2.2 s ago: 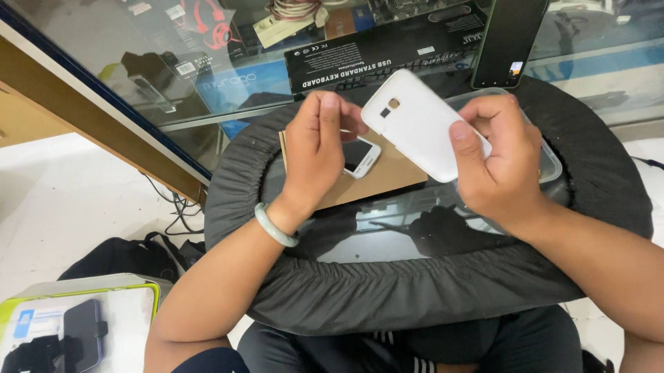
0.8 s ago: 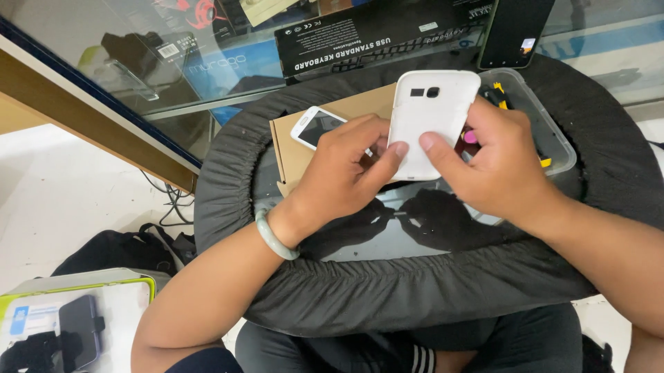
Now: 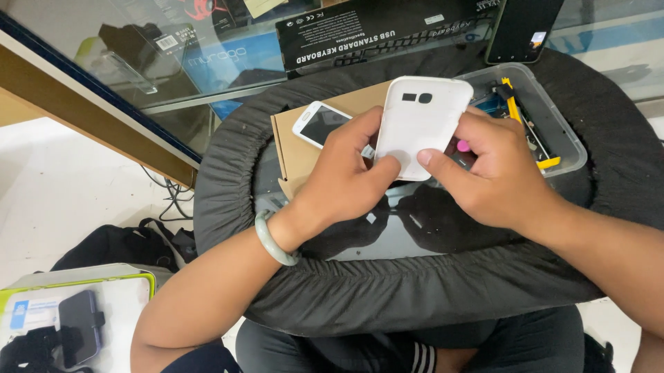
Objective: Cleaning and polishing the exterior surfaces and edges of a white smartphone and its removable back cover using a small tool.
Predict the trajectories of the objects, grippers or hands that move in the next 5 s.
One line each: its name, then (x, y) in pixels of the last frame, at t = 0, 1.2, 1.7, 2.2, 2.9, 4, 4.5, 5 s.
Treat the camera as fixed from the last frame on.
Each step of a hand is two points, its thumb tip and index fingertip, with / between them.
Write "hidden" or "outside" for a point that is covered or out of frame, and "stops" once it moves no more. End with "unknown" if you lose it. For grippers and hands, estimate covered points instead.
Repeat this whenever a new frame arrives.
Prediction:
white phone back cover: (419, 126) (429, 105) (438, 102) (481, 50) (521, 33) (398, 156) (396, 159) (394, 166)
white Samsung smartphone: (325, 125) (325, 125) (325, 125) (325, 125) (354, 97) (376, 159) (377, 165) (380, 169)
left hand: (390, 155)/(402, 138) (394, 135)/(402, 143) (404, 144)/(412, 122) (343, 81)/(328, 82) (366, 116)/(384, 60) (348, 163)/(412, 98) (347, 173)/(416, 100) (344, 187)/(420, 113)
right hand: (426, 153)/(419, 127) (420, 149)/(467, 130) (434, 142)/(449, 160) (470, 86)/(476, 95) (497, 67)/(548, 24) (383, 211)/(412, 124) (381, 213)/(403, 140) (383, 218)/(403, 157)

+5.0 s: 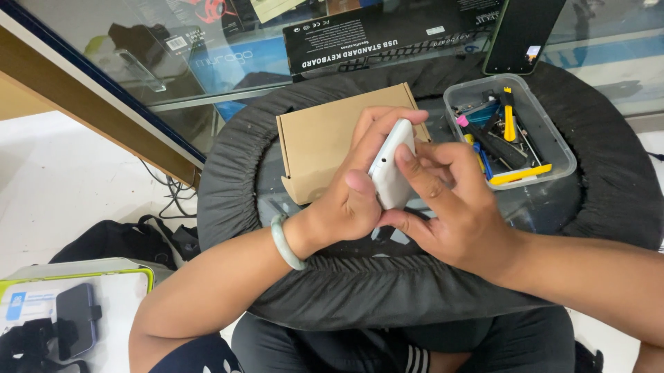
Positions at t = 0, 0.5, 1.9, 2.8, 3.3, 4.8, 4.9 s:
white phone back cover: (394, 166) (388, 169) (415, 174) (406, 183) (407, 185) (424, 178) (423, 176)
white Samsung smartphone: (382, 168) (379, 167) (416, 165) (408, 174) (409, 176) (424, 168) (424, 167)
left hand: (349, 181)/(420, 116) (352, 159)/(407, 124) (400, 183)/(399, 163) (382, 178)/(386, 161) (382, 180)/(389, 165) (407, 180)/(417, 159) (404, 168)/(417, 164)
right hand: (382, 216)/(404, 157) (376, 225)/(395, 148) (410, 193)/(413, 148) (418, 212)/(411, 170) (423, 212)/(412, 172) (407, 169)/(406, 136) (405, 176)/(403, 136)

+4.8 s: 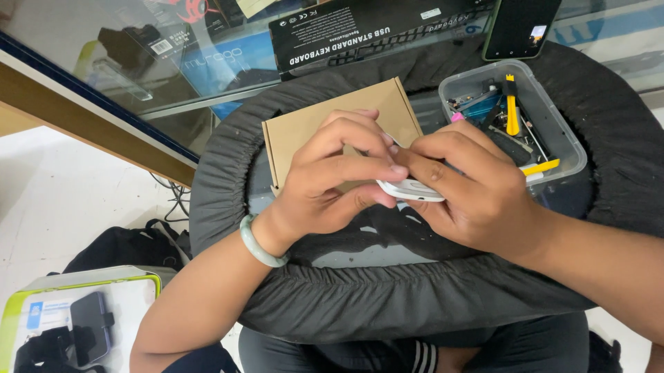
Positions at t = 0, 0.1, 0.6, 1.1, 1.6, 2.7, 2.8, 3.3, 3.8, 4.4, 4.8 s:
white phone back cover: (411, 194) (410, 191) (404, 187) (385, 179) (395, 210) (409, 183) (409, 184) (406, 184) (403, 181) (413, 162) (411, 177)
white Samsung smartphone: (409, 185) (408, 184) (403, 181) (382, 165) (392, 198) (403, 174) (406, 175) (408, 180) (405, 177) (421, 159) (420, 174)
left hand: (391, 198)/(401, 176) (388, 185)/(401, 180) (391, 177)/(406, 166) (370, 198)/(373, 147) (392, 228)/(403, 187) (394, 189)/(396, 163) (394, 188)/(394, 162) (396, 183)/(402, 167) (394, 179)/(402, 166) (423, 209)/(394, 131) (439, 211)/(403, 151)
right hand: (393, 182)/(390, 147) (391, 190)/(387, 146) (400, 203)/(394, 169) (403, 191)/(402, 151) (405, 221)/(407, 189) (406, 202)/(402, 158) (420, 209)/(400, 158) (416, 209)/(409, 167) (449, 210)/(407, 168) (398, 178)/(411, 126) (394, 184)/(410, 132)

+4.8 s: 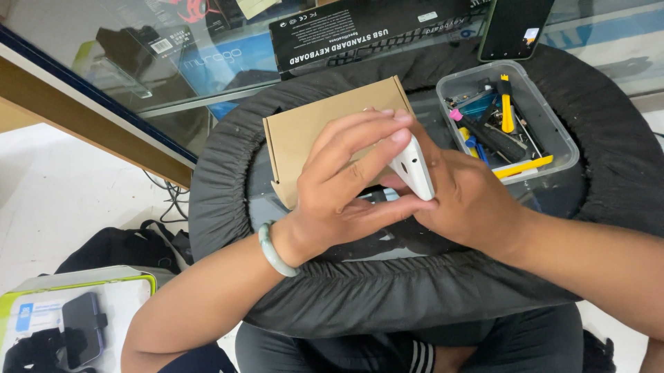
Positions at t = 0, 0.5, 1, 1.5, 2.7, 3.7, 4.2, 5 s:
white phone back cover: (410, 168) (412, 177) (407, 187) (396, 152) (394, 181) (394, 180) (388, 168) (411, 156)
white Samsung smartphone: (419, 165) (420, 175) (413, 186) (397, 148) (396, 178) (396, 177) (394, 171) (411, 156)
left hand: (437, 200)/(404, 138) (436, 209)/(410, 149) (429, 222)/(408, 154) (353, 149)/(367, 126) (375, 162)/(390, 154) (378, 162)/(392, 156) (390, 172)/(399, 161) (363, 145)/(370, 131)
right hand: (392, 178)/(409, 125) (389, 186)/(410, 127) (384, 191)/(392, 128) (405, 156)/(402, 137) (401, 177)/(378, 171) (403, 178)/(377, 165) (403, 179)/(385, 173) (444, 138)/(378, 153)

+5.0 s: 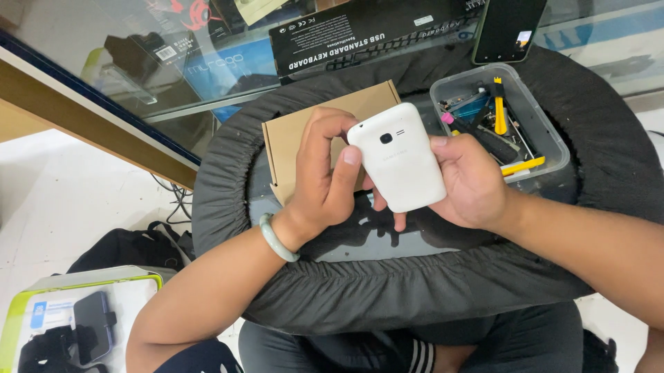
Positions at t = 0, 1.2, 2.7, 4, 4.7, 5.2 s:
white phone back cover: (398, 159) (413, 142) (405, 173) (409, 197) hidden hidden
white Samsung smartphone: (398, 159) (413, 142) (405, 173) (396, 194) (360, 134) (357, 143)
left hand: (350, 149)/(358, 135) (347, 159)/(342, 163) (390, 174)/(375, 142) (400, 196)/(404, 136) (322, 103)/(328, 73) (310, 97)/(334, 86)
right hand: (430, 141)/(369, 156) (448, 126)/(384, 129) (411, 146)/(385, 140) (401, 172)/(375, 153) (379, 175)/(366, 141) (388, 179)/(386, 187)

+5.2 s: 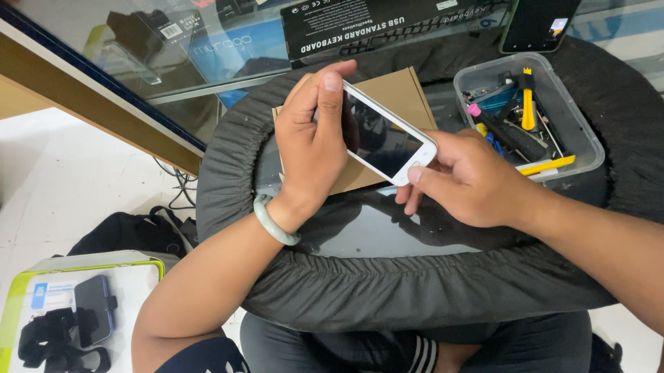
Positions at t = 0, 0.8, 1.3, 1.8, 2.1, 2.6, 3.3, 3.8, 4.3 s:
white Samsung smartphone: (378, 133) (388, 88) (411, 86) (417, 78) (415, 76) (420, 91) (380, 141) (411, 203) (411, 198)
left hand: (331, 79)/(356, 69) (376, 122)/(382, 68) (377, 115)/(398, 81) (395, 136)/(396, 151) (392, 138)/(385, 158) (391, 148)/(377, 170) (353, 114)/(347, 154) (414, 184)/(393, 189) (409, 181)/(406, 183)
right hand: (408, 173)/(405, 181) (412, 165)/(383, 164) (418, 143)/(407, 176) (431, 132)/(426, 171) (434, 133)/(424, 173) (416, 155)/(424, 182) (400, 194)/(431, 199) (425, 157)/(454, 190) (423, 176)/(440, 192)

